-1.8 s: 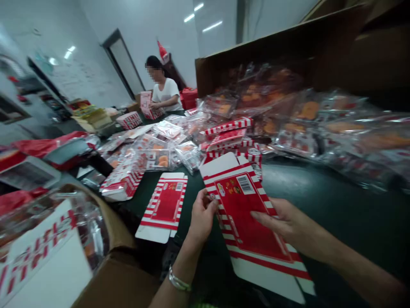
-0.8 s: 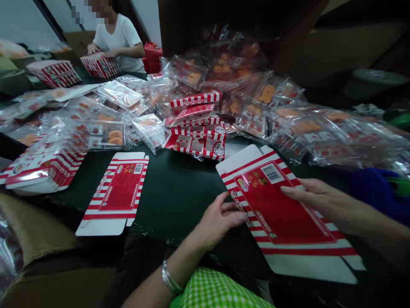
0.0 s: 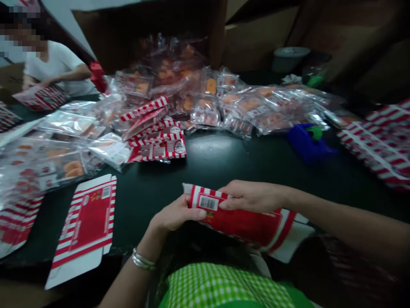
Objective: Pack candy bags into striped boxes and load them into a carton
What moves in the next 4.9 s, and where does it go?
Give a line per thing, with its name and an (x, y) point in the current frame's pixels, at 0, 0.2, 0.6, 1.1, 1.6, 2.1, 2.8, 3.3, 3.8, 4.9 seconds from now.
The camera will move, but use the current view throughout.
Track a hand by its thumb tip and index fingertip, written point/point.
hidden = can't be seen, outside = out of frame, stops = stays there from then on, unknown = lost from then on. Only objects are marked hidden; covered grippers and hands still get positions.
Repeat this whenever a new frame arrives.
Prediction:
red and white striped box: (247, 222) (240, 223) (231, 205) (235, 205) (239, 191) (228, 204) (235, 217) (225, 225) (231, 235) (231, 245)
left hand: (211, 215)/(217, 207) (208, 214)/(216, 214) (208, 206)/(210, 193) (222, 182)/(220, 186) (207, 186)/(195, 176) (221, 197)/(210, 180) (220, 200)/(218, 188) (211, 196)/(200, 175) (210, 190)/(207, 189) (212, 193)/(212, 191)
right hand: (218, 209)/(223, 217) (221, 207)/(224, 216) (235, 214)/(215, 187) (227, 191)/(217, 186) (242, 175)/(238, 172) (242, 186)/(233, 175) (240, 194)/(232, 189) (243, 193)/(242, 174) (245, 189)/(239, 189) (229, 193)/(234, 196)

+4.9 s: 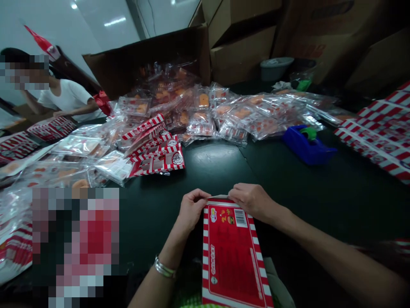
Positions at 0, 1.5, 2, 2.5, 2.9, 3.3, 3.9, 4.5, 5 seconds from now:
red and white striped box: (232, 254) (243, 263) (244, 262) (244, 263) (241, 263) (245, 262) (244, 262) (244, 259) (235, 253)
left hand: (209, 200)/(209, 198) (227, 216)/(220, 194) (227, 212)/(224, 201) (223, 208)/(219, 205) (225, 207)/(221, 204) (230, 208)/(225, 206) (238, 203)/(231, 210) (239, 201)/(249, 212) (220, 207)/(221, 208)
right hand: (227, 200)/(233, 202) (232, 202)/(234, 211) (229, 201)/(233, 207) (239, 202)/(238, 208) (266, 214)/(266, 215) (256, 207)/(266, 209) (263, 212)/(263, 218) (257, 206)/(255, 208) (271, 203)/(263, 203)

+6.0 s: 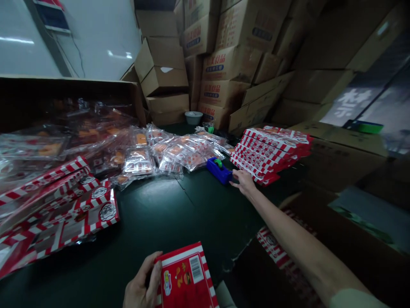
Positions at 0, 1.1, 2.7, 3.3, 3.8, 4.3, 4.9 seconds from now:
red and white striped box: (186, 282) (135, 224) (30, 177) stops
red and white striped box: outside outside outside outside (136, 283) (137, 258) (141, 292)
left hand: (161, 260)/(160, 256) (158, 262)/(172, 258) unknown
right hand: (232, 168)/(231, 168) (175, 230)/(183, 238) (51, 157)/(69, 168) outside outside/(95, 292) (120, 240)/(127, 220) (143, 253)/(131, 248)

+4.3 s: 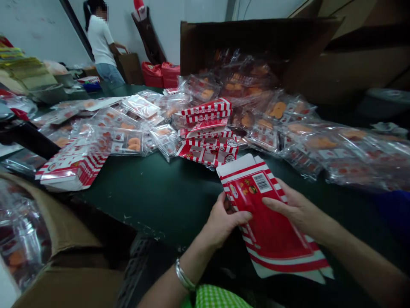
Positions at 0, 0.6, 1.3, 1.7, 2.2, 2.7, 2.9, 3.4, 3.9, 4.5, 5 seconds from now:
red and white striped box: (269, 218) (261, 241) (265, 256) (262, 255) (264, 249) (258, 257) (265, 262) (260, 258) (265, 269) (280, 279) (264, 270)
left hand: (248, 214)/(233, 190) (249, 224)/(233, 207) (250, 238)/(243, 224) (248, 242)/(244, 229) (242, 245)/(240, 225) (241, 222)/(234, 203) (244, 228)/(236, 208) (244, 215)/(233, 195) (245, 213)/(239, 211) (253, 214)/(248, 214) (246, 214)/(238, 202)
right hand: (263, 193)/(256, 179) (278, 220)/(253, 202) (288, 246)/(274, 245) (307, 282)/(255, 243) (270, 251)/(252, 239) (279, 241)/(263, 218) (275, 231)/(262, 214) (287, 229)/(279, 207) (285, 227)/(275, 228) (303, 238)/(282, 213) (293, 282)/(260, 247)

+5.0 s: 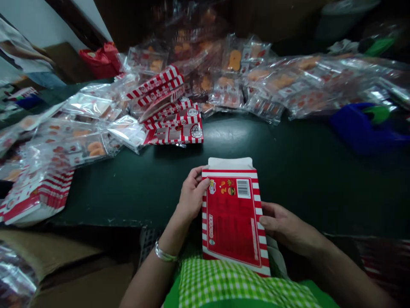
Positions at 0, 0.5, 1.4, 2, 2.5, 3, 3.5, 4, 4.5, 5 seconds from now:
red and white striped box: (233, 218) (227, 210) (254, 220) (248, 220) (263, 229) (259, 233) (255, 236) (265, 245) (277, 249) (280, 251)
left hand: (213, 177)/(209, 169) (212, 208)/(211, 198) (236, 227)/(235, 205) (230, 183)/(221, 165) (242, 176)/(235, 178) (246, 175)/(232, 177) (241, 181)/(241, 180) (257, 190)/(253, 188) (262, 184)/(257, 185) (247, 192)/(249, 181)
right hand: (258, 218)/(236, 200) (246, 207)/(233, 199) (279, 219)/(259, 202) (279, 207)/(262, 189) (290, 184)/(286, 199) (286, 188)/(286, 189) (262, 194)/(266, 191) (276, 200)/(266, 198) (288, 195)/(277, 202) (299, 205)/(291, 220)

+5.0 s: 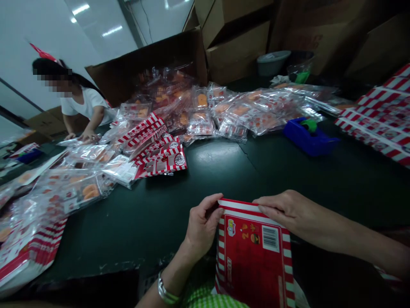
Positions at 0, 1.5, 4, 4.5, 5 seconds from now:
red and white striped box: (253, 259) (252, 252) (247, 244) (224, 189) (230, 192)
left hand: (222, 208)/(223, 197) (225, 198)/(223, 201) (231, 199)/(225, 200) (231, 213)/(255, 215) (236, 220)/(252, 219)
right hand: (255, 210)/(258, 227) (268, 202)/(271, 204) (328, 138)/(323, 139) (292, 207)/(298, 221) (249, 207)/(241, 197)

